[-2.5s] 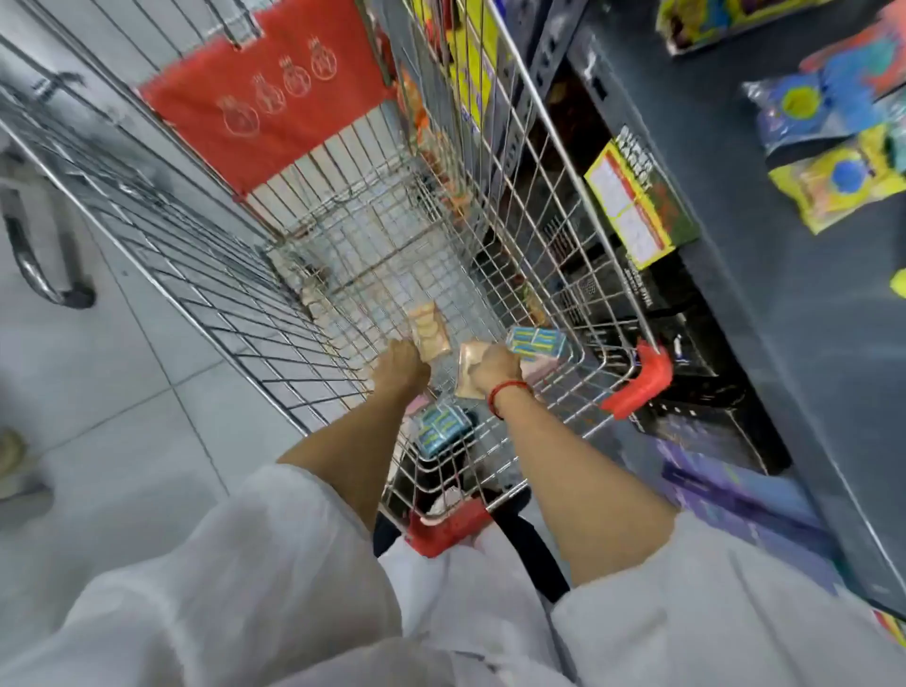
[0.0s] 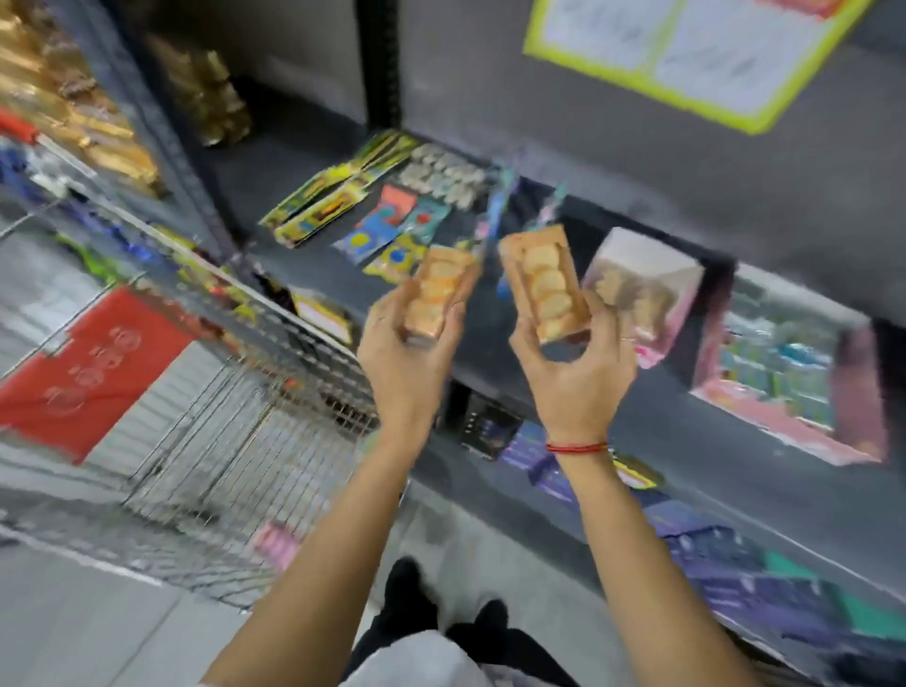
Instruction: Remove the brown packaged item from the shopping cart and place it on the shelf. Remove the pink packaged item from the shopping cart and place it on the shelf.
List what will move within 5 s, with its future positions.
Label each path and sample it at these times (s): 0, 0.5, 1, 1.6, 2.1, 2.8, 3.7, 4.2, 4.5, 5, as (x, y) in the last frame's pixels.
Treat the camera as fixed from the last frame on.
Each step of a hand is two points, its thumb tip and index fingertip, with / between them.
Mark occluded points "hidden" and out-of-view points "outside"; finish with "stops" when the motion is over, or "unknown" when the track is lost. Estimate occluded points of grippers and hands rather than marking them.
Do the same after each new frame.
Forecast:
brown biscuit-style packet: (439, 290) (617, 283) (629, 284) (619, 279) (614, 284) hidden hidden hidden hidden (607, 289)
brown biscuit-style packet: (545, 283) (672, 292) (671, 284) (662, 291) (656, 293) hidden hidden hidden hidden (647, 311)
pink packet: (276, 545) (276, 545) (276, 545) (276, 545) (276, 545) (276, 545) (282, 521) (292, 496) (275, 460) (348, 342)
pink packet: (362, 455) (362, 455) (362, 455) (362, 455) (362, 455) (362, 455) (362, 455) (336, 442) (318, 432) (435, 319)
left hand: (451, 304)/(414, 281) (630, 294)/(628, 294) (643, 319)/(649, 290) (604, 291)/(618, 265) (597, 301)/(605, 277) (267, 421)/(260, 415) (313, 524)/(270, 544) (314, 489)/(293, 514) (297, 454)/(282, 470) (372, 369)/(317, 360)
right hand: (505, 343)/(574, 313) (636, 306)/(671, 288) (667, 328)/(679, 285) (658, 347)/(651, 319) (656, 334)/(651, 306) (305, 422)/(305, 419) (346, 486)/(346, 486) (348, 454)/(337, 442) (313, 444)/(335, 413) (437, 356)/(465, 326)

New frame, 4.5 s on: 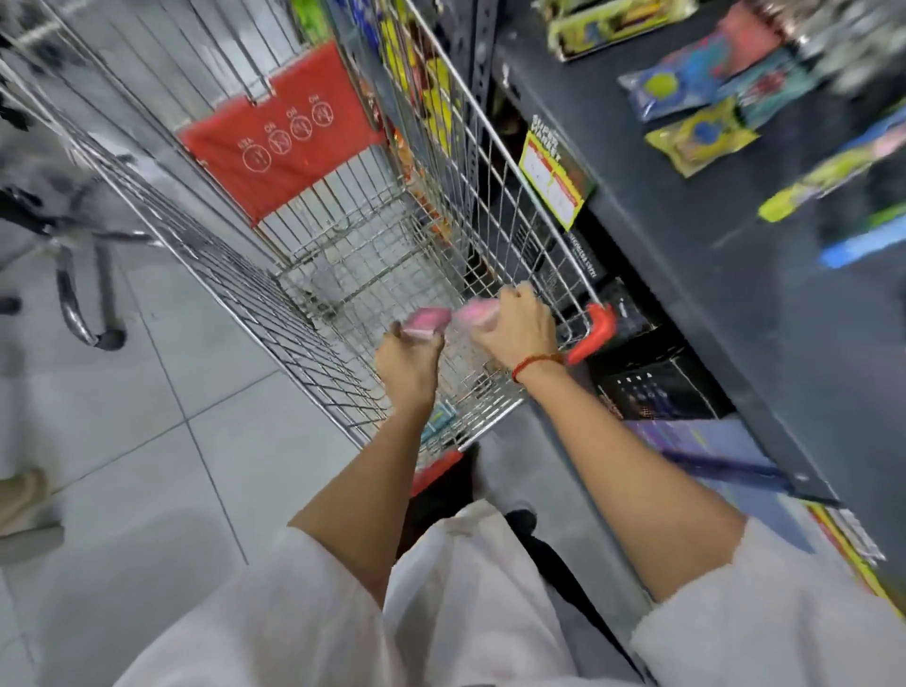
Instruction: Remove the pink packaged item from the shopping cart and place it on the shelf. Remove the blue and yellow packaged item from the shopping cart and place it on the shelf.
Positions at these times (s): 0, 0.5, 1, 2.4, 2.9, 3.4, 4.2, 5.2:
pink packet: (426, 322) (637, 253) outside outside stops
pink packet: (477, 313) (794, 277) outside hidden hidden hidden hidden outside
blue and yellow packet: (439, 418) (439, 418) (439, 418) (439, 418) (439, 418) (442, 407) (462, 345) outside
blue and yellow packet: (501, 339) (501, 339) (501, 339) (501, 339) (483, 337) (491, 343) (490, 298) outside
left hand: (448, 324)/(425, 330) (630, 298)/(557, 248) outside (437, 285)/(422, 254) (426, 388)/(423, 372) (436, 418)/(418, 394) (447, 338)/(444, 350) outside
right hand: (468, 323)/(500, 299) (751, 330)/(820, 303) outside (504, 294)/(506, 273) (483, 341)/(492, 332) (498, 331)/(500, 324) (495, 307)/(510, 315) outside

